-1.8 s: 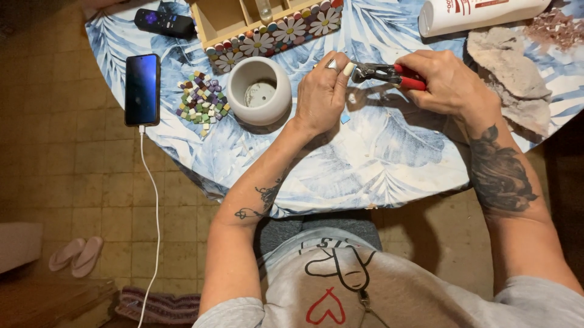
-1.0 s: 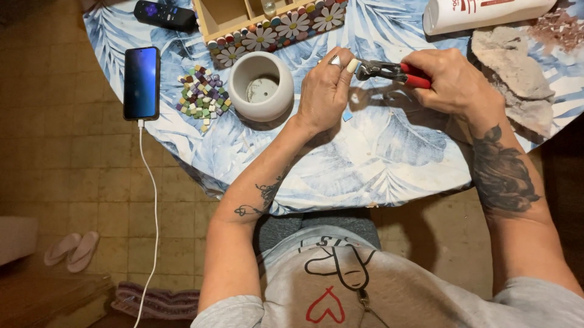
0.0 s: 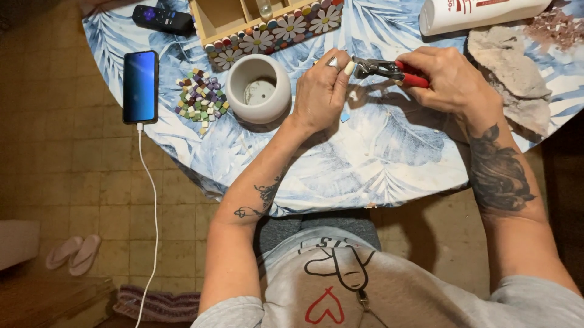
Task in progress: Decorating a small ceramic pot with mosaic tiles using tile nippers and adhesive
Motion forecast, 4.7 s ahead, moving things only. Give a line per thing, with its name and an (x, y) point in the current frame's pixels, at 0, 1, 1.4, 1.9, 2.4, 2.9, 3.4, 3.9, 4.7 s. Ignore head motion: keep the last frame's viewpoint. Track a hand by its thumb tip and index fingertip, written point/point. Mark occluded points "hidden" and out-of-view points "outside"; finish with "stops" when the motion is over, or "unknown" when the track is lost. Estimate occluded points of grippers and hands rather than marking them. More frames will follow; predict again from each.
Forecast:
red-handled tile nippers: (388, 70) (387, 70) (403, 43) (409, 38) (407, 37) (418, 49) (418, 71) (425, 80) (425, 80)
small rounded blue tile: hidden hidden (359, 57) (362, 53) (364, 60) (365, 84) (365, 84) (343, 106) (308, 139)
small rounded blue tile: (345, 117) (345, 117) (345, 117) (345, 117) (345, 117) (345, 117) (324, 127) (305, 137) (293, 143)
left hand: (348, 65)/(343, 76) (347, 63)/(343, 75) (356, 69)/(365, 63) (358, 74)/(368, 52) (364, 69)/(376, 54) (343, 71)/(352, 61) (341, 118)/(337, 109) (303, 141)/(302, 132) (295, 155)/(290, 137)
right hand: (409, 83)/(400, 59) (408, 83)/(398, 61) (412, 67)/(411, 45) (406, 62)/(415, 45) (407, 61)/(412, 43) (414, 57)/(416, 58) (411, 89)/(447, 62) (372, 86)/(365, 75) (314, 147)/(314, 132)

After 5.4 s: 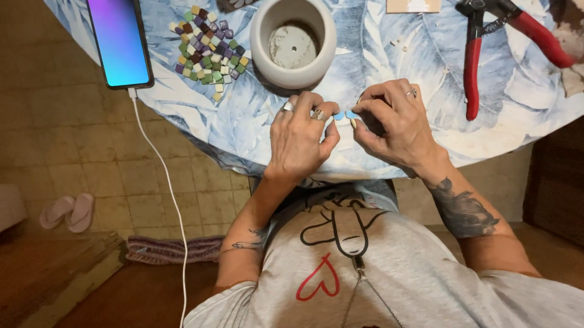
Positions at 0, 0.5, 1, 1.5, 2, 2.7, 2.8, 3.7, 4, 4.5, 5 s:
red-handled tile nippers: (497, 29) (497, 29) (497, 29) (573, 19) outside (543, 4) (535, 1) (504, 16) (499, 19) stops
blue tile strip with tan back: (413, 5) (413, 5) (413, 5) (413, 5) (420, 2) (448, 7) (455, 10) (452, 32) (453, 32) (459, 36) (462, 38)
left hand: (331, 123)/(333, 113) (331, 123)/(333, 111) (364, 146)/(372, 133) (394, 15)/outside (396, 10)/outside (438, 33)/outside (438, 40)/(476, 10) (453, 42)/(461, 27) (455, 43)/(463, 24) (456, 47)/(465, 30) (451, 51)/(466, 28)
right hand: (353, 117)/(358, 112) (353, 116)/(356, 111) (468, 62)/(504, 69) (573, 52)/(566, 71) outside (574, 37)/(570, 15) (565, 42)/(567, 6) (548, 41)/(536, 6) (545, 45)/(528, 9) (538, 46)/(526, 11) (530, 49)/(521, 11)

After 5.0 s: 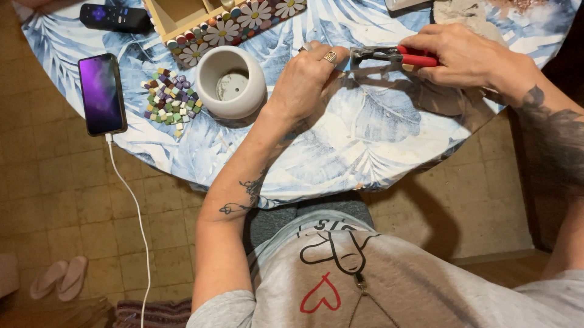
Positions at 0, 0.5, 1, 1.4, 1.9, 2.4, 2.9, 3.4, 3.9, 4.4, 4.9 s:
red-handled tile nippers: (392, 56) (393, 57) (392, 60) (390, 63) (440, 31) (416, 9) (380, 23) (370, 38) (362, 47) stops
blue tile strip with tan back: (344, 65) (344, 65) (343, 66) (343, 68) (328, 70) (312, 72) stops
small square blue tile piece: hidden hidden hidden hidden (371, 55) (352, 51) (330, 45) (323, 41) (327, 45) stops
left hand: (344, 76)/(345, 58) (344, 79)/(346, 58) (340, 79)/(344, 60) (338, 79)/(343, 62) (321, 59)/(326, 40) (356, 57)/(367, 46) (325, 49)/(331, 35) (319, 43)/(317, 41) (319, 43)/(321, 36) stops
right hand: (415, 70)/(401, 46) (421, 70)/(407, 55) (423, 71)/(402, 54) (420, 72)/(405, 64) (440, 43)/(434, 36) (397, 16)/(394, 15) (377, 45)/(380, 20) (383, 54)/(380, 30) (380, 61)/(371, 35) (381, 66)/(370, 32) (389, 69)/(374, 37)

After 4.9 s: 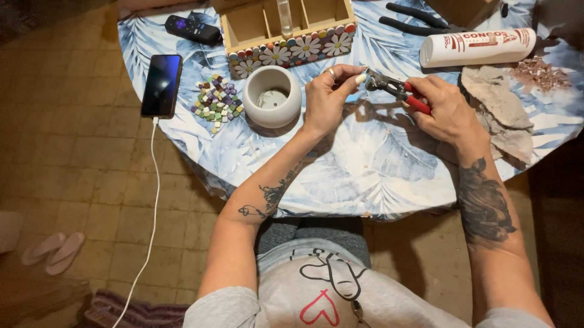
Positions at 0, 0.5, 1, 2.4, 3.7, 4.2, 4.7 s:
small square blue tile piece: (366, 77) (366, 79) (365, 79) (365, 82) (358, 85) stops
left hand: (363, 76)/(363, 68) (362, 77)/(364, 72) (362, 78)/(363, 72) (359, 79)/(364, 72) (349, 82)/(353, 77) (353, 84)/(355, 78) (355, 82)/(355, 83)
right hand: (417, 112)/(408, 82) (418, 111)/(409, 81) (413, 109)/(407, 78) (409, 111)/(406, 81) (409, 113)/(397, 88) (407, 113)/(397, 88) (416, 113)/(405, 90)

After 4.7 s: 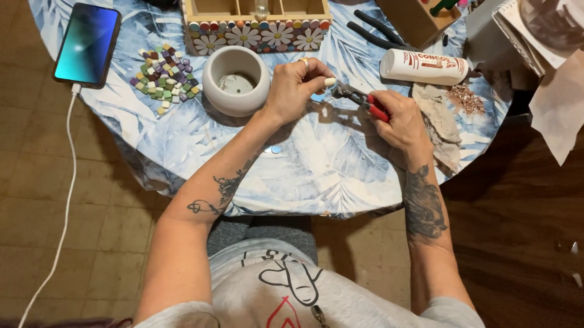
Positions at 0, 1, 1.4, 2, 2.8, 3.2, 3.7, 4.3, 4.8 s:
left hand: (332, 78)/(332, 80) (332, 81)/(335, 80) (331, 75)/(325, 84) (335, 79)/(327, 90) (336, 82)/(320, 96) (332, 88)/(327, 93) stops

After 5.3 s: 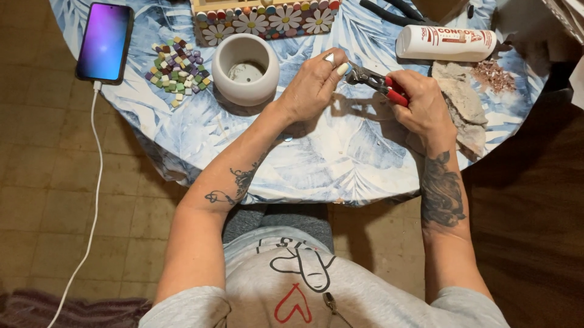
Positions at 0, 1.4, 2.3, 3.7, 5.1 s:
left hand: (344, 66)/(340, 75) (347, 67)/(341, 75) (347, 67)/(341, 77) (339, 81)/(339, 80) (348, 68)/(347, 80)

